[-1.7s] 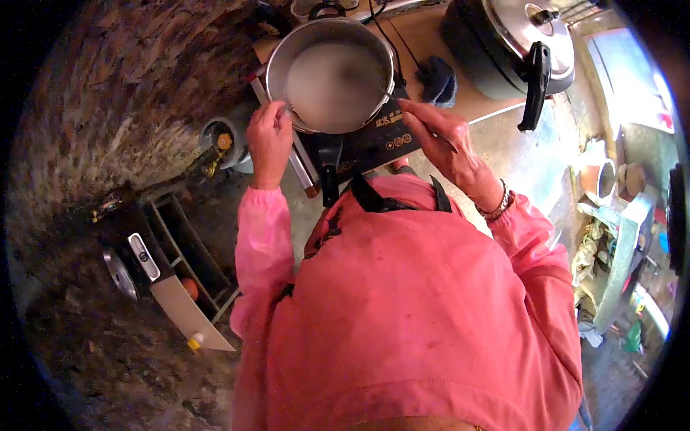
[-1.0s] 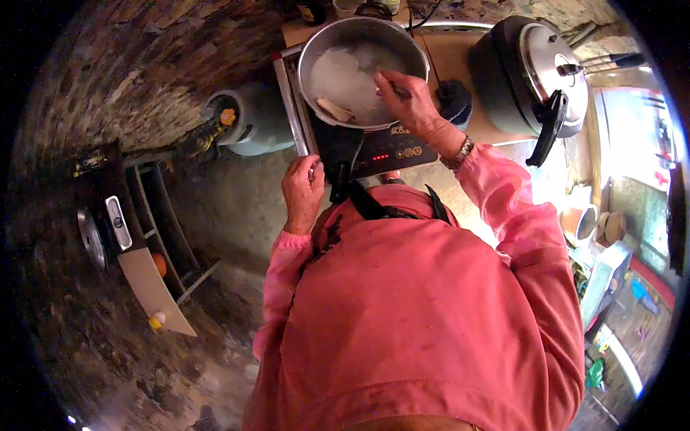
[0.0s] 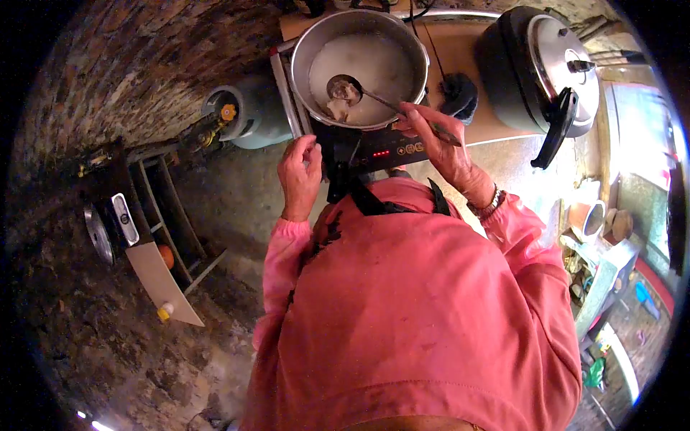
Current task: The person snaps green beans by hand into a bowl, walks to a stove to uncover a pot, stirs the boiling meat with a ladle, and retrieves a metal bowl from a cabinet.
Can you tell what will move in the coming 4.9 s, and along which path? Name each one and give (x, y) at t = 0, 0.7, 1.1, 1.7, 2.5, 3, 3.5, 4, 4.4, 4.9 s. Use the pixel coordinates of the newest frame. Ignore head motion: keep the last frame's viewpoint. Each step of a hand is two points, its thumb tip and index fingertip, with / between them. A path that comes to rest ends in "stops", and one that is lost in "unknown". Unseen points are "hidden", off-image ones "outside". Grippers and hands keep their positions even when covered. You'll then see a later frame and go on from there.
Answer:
long-handled metal ladle: (388, 105) (353, 66) (384, 97) (391, 116) (395, 124) (401, 125) (405, 126) (408, 126) (411, 126) (418, 120)
small piece of boiled meat: hidden hidden hidden (339, 110) (341, 105) (344, 103) (351, 106) (355, 106) (337, 93) (337, 106)
left hand: (318, 147)/(314, 139) (319, 155)/(316, 147) (317, 156)/(314, 150) (314, 144)/(311, 135) (328, 102)/(328, 95) (333, 106)/(337, 89) (341, 108)/(345, 99) (349, 105)/(352, 98) (339, 93)/(339, 88) (339, 105)/(341, 103)
right hand: (412, 118)/(403, 107) (362, 93)/(357, 78) (400, 87)/(390, 91) (428, 122)/(412, 119) (427, 142)/(415, 130) (435, 139)/(420, 127) (438, 143)/(424, 130) (439, 144)/(426, 130) (449, 137)/(431, 131) (433, 151)/(430, 133)

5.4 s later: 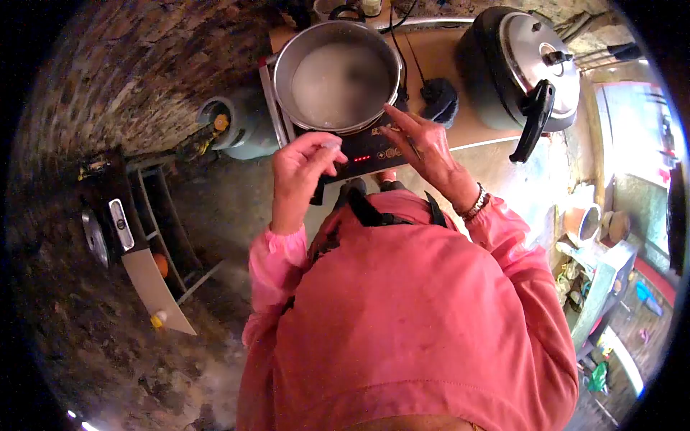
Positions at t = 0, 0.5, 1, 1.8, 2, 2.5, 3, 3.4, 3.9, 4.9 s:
long-handled metal ladle: (386, 111) (422, 132) hidden hidden hidden hidden hidden hidden hidden hidden
left hand: (335, 146)/(341, 141) (467, 391)/(472, 374) outside outside outside (642, 317)/(641, 318) (618, 202)/(619, 196) (635, 185)/(634, 181) (634, 136)/(631, 132) unknown
right hand: (389, 132)/(390, 108) (435, 162)/(437, 142) (444, 239)/(445, 230) (504, 299)/(500, 293) (522, 308)/(520, 301) (555, 294)/(552, 290) (545, 286)/(540, 287) (582, 266)/(579, 269) (641, 186)/(638, 186) (661, 158)/(660, 159)

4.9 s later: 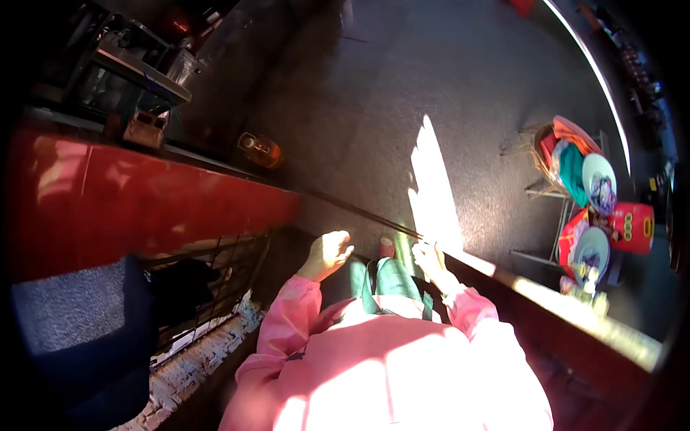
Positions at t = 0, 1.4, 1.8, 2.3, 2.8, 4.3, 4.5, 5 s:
metal-edged cabinet door: hidden hidden hidden (249, 0) (252, 1) outside stops
left hand: (350, 246)/(345, 242) (267, 12)/(266, 15) (258, 3)/(257, 6) (255, 14)/(254, 17) (255, 21)/(255, 27) (264, 22)/(260, 21) (261, 12)/(258, 16) (224, 39)/(230, 37)
right hand: (415, 251)/(415, 255) (355, 18)/(357, 19) (321, 1)/(322, 4) (311, 2)/(311, 4) (320, 15)/(322, 20) (326, 22)/(326, 27) unknown

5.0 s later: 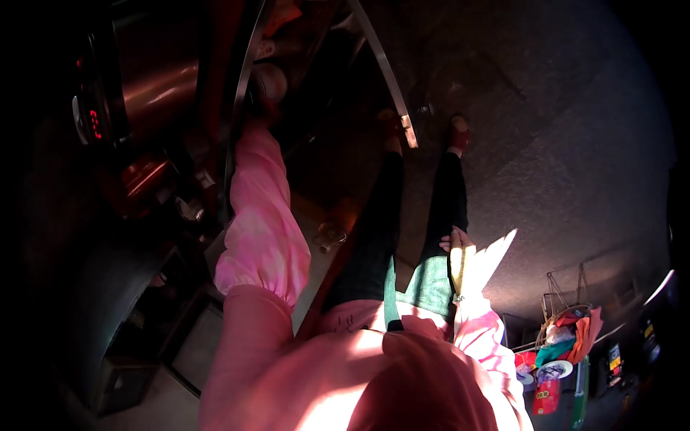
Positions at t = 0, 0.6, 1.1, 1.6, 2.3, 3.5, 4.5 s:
stainless steel bowl: hidden (290, 76) (339, 154) (333, 256) (347, 286) (409, 314) (456, 313)
metal-edged cabinet door: (386, 71) (386, 71) (386, 71) (386, 71) (341, 61) (284, 116) hidden
left hand: (246, 108)/(255, 97) (305, 108)/(312, 101) (334, 200)/(340, 194) (329, 274)/(329, 274) (356, 311)/(361, 311) (420, 332)/(431, 327) (474, 322)/(479, 318)
right hand: (455, 233)/(455, 226) (466, 251)/(461, 246) (496, 253)/(491, 253) (487, 199)/(485, 199) (368, 121)/(369, 99) (268, 132)/(275, 126) (325, 287)/(329, 277)

